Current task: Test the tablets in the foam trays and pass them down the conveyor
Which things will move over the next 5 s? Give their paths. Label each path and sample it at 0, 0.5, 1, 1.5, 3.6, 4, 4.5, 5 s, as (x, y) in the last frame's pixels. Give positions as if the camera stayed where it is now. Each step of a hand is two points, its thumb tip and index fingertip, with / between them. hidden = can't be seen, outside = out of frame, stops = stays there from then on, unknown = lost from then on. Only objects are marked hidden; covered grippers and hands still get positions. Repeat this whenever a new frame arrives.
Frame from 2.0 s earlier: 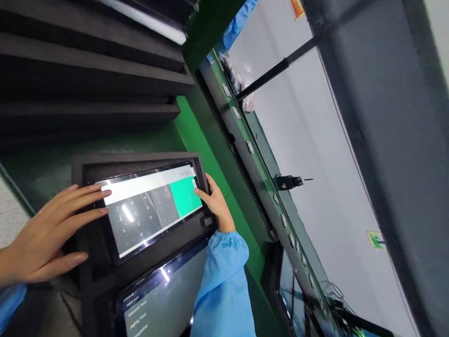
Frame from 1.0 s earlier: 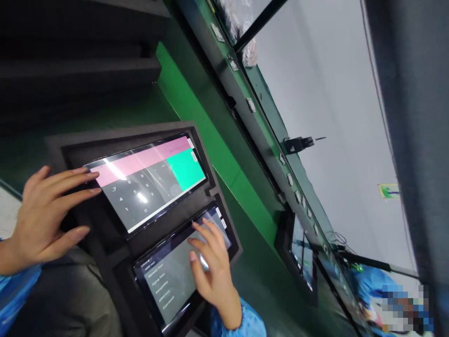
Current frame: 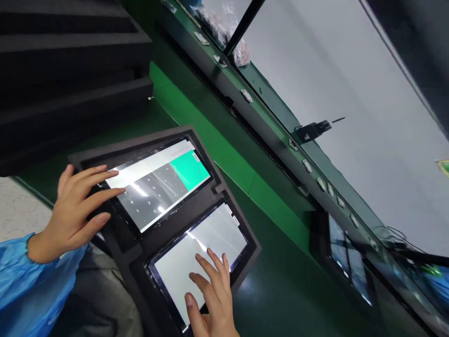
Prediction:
left hand: (104, 209)/(121, 191) (101, 209)/(122, 187) (99, 214)/(118, 190) (96, 213)/(116, 188) (114, 192)/(129, 181) (114, 205)/(128, 195) (107, 206)/(119, 194) (106, 207)/(118, 194)
right hand: (191, 291)/(188, 276) (202, 283)/(199, 264) (203, 283)/(207, 257) (207, 289)/(208, 270) unknown

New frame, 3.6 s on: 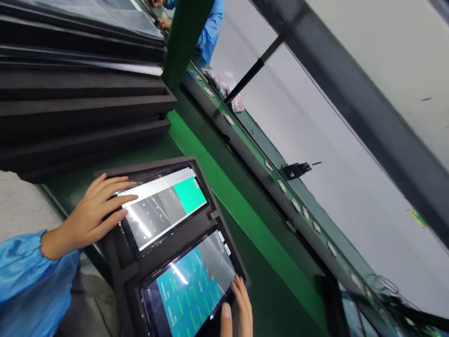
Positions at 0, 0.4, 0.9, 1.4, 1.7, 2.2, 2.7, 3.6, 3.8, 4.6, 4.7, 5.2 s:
left hand: (123, 208)/(137, 200) (119, 220)/(134, 212) (113, 221)/(129, 210) (112, 222)/(128, 210) (112, 220)/(128, 210) (112, 221)/(128, 211) (112, 221)/(128, 211) (111, 224)/(127, 211) (110, 225)/(127, 211) (109, 228)/(125, 211) stops

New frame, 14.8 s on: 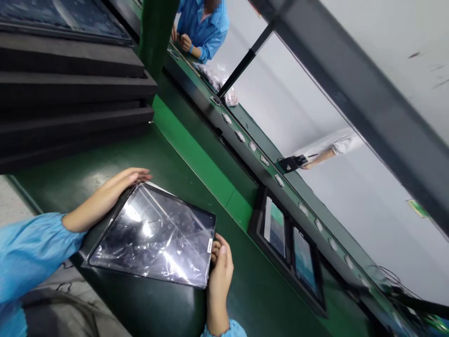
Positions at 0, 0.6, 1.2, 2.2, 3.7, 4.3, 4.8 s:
left hand: (141, 173)/(150, 173) (137, 186)/(143, 179) (130, 211)/(147, 201) (121, 237)/(119, 201) (115, 231)/(121, 202) (108, 215)/(111, 180) (117, 240)/(114, 199)
right hand: (223, 245)/(215, 237) (223, 250)/(216, 241) (219, 248)/(220, 229) (214, 252)/(230, 227) unknown

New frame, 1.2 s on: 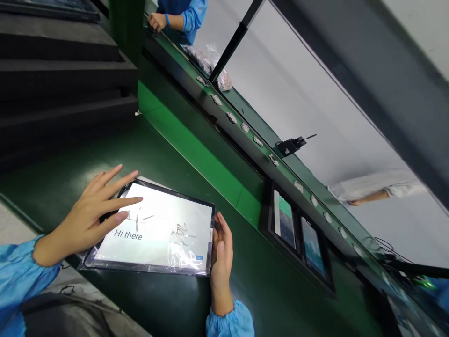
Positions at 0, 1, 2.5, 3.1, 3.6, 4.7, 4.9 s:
film-covered tablet with Hi there screen: (156, 229) (158, 230) (147, 236) (154, 231) (156, 229) stops
left hand: (123, 209)/(140, 197) (117, 236)/(112, 199) (110, 231)/(112, 201) (100, 215)/(98, 179) (114, 239)/(106, 198) (102, 228)/(101, 197) (105, 220)/(114, 193)
right hand: (220, 237)/(221, 218) (215, 242)/(230, 215) unknown

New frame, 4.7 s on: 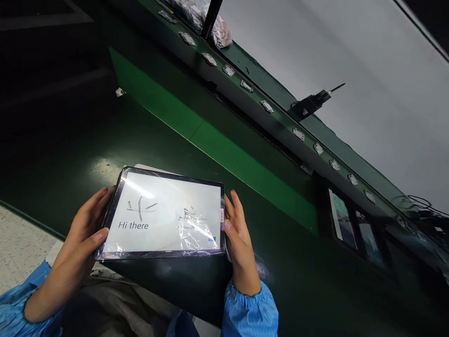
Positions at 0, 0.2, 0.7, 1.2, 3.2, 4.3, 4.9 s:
film-covered tablet with Hi there screen: (165, 215) (164, 216) (160, 220) (160, 220) (272, 290) (281, 308) (281, 308)
left hand: (107, 222)/(102, 191) (107, 214)/(110, 186) (86, 197)/(108, 157) (72, 241)/(91, 199) (231, 305)/(232, 259) (190, 315)/(211, 299) (204, 332)/(227, 310)
right hand: (225, 217)/(231, 192) (226, 213)/(217, 199) (228, 204)/(216, 188) (205, 268)/(191, 244) outside/(325, 312) outside outside/(245, 310)

